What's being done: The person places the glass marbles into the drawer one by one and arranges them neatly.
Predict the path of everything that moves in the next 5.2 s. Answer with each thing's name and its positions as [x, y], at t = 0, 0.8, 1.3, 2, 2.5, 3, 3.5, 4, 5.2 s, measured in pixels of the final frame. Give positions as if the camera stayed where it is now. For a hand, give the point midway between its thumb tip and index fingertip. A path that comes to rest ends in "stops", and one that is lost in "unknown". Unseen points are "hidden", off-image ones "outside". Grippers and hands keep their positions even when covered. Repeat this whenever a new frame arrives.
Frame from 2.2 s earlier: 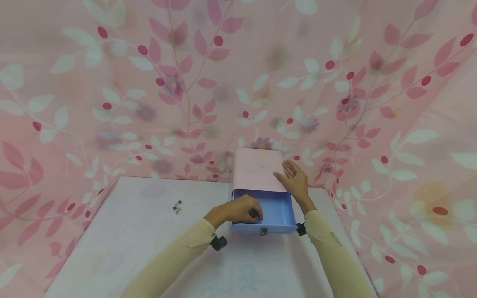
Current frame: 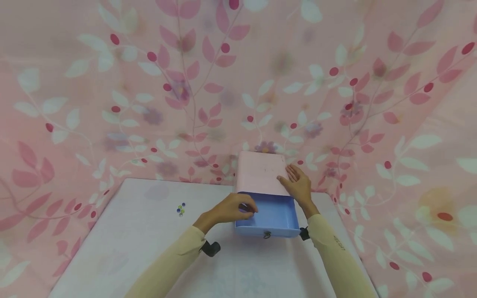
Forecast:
blue glass marble: [178, 210] [178, 210] [178, 210] [178, 210] hidden hidden hidden hidden [181, 201]
left hand: [252, 216] [214, 200] [188, 201] [172, 210] [176, 207] [177, 207] [177, 208] [177, 207] [177, 202]

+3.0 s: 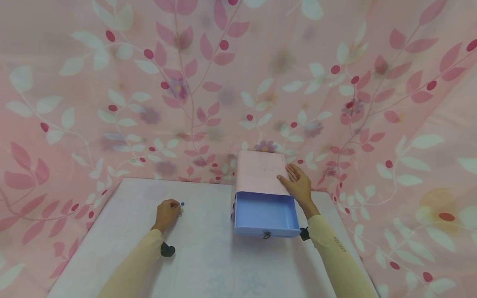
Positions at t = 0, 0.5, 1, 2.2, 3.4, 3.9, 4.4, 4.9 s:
green glass marble: hidden hidden hidden [179, 203] [216, 196] [228, 195] [240, 197] [248, 201]
left hand: [176, 207] [176, 208] [176, 207] [176, 202] [214, 195] [226, 194] [238, 198] [247, 203]

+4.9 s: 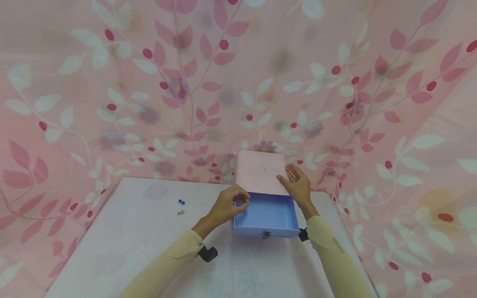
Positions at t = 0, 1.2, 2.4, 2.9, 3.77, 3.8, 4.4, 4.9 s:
green glass marble: [247, 201] [257, 210] [262, 217] [263, 221] hidden hidden hidden hidden
left hand: [247, 203] [255, 215] [260, 220] [264, 223] [265, 224] [265, 224] [261, 221] [247, 219]

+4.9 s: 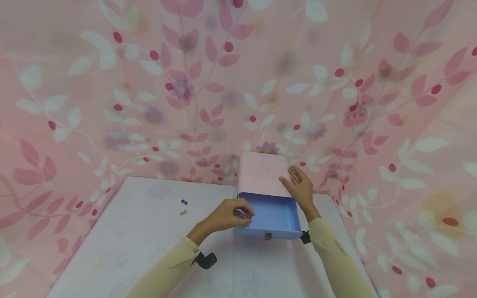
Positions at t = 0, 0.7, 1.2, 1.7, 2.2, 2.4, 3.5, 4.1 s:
left hand: [250, 220] [205, 213] [183, 214] stops

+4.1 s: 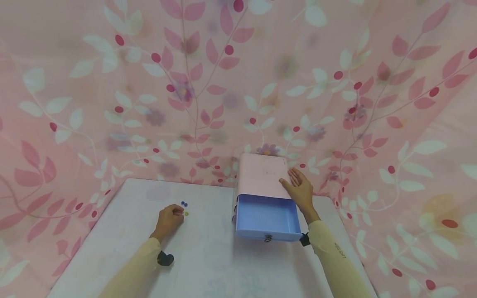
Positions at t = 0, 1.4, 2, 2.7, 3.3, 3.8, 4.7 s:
clear glass marble: [183, 214] [210, 194] [216, 193] [224, 194] [228, 198] [238, 202] [253, 207]
left hand: [179, 215] [208, 196] [214, 194] [221, 192] [226, 197] [237, 200] [252, 202]

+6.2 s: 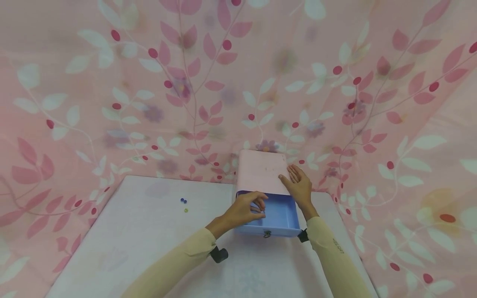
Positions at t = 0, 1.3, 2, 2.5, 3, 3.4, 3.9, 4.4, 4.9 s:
left hand: [265, 209] [274, 221] [277, 227] [278, 226] [269, 212] [259, 208] [244, 199] [227, 200] [203, 202]

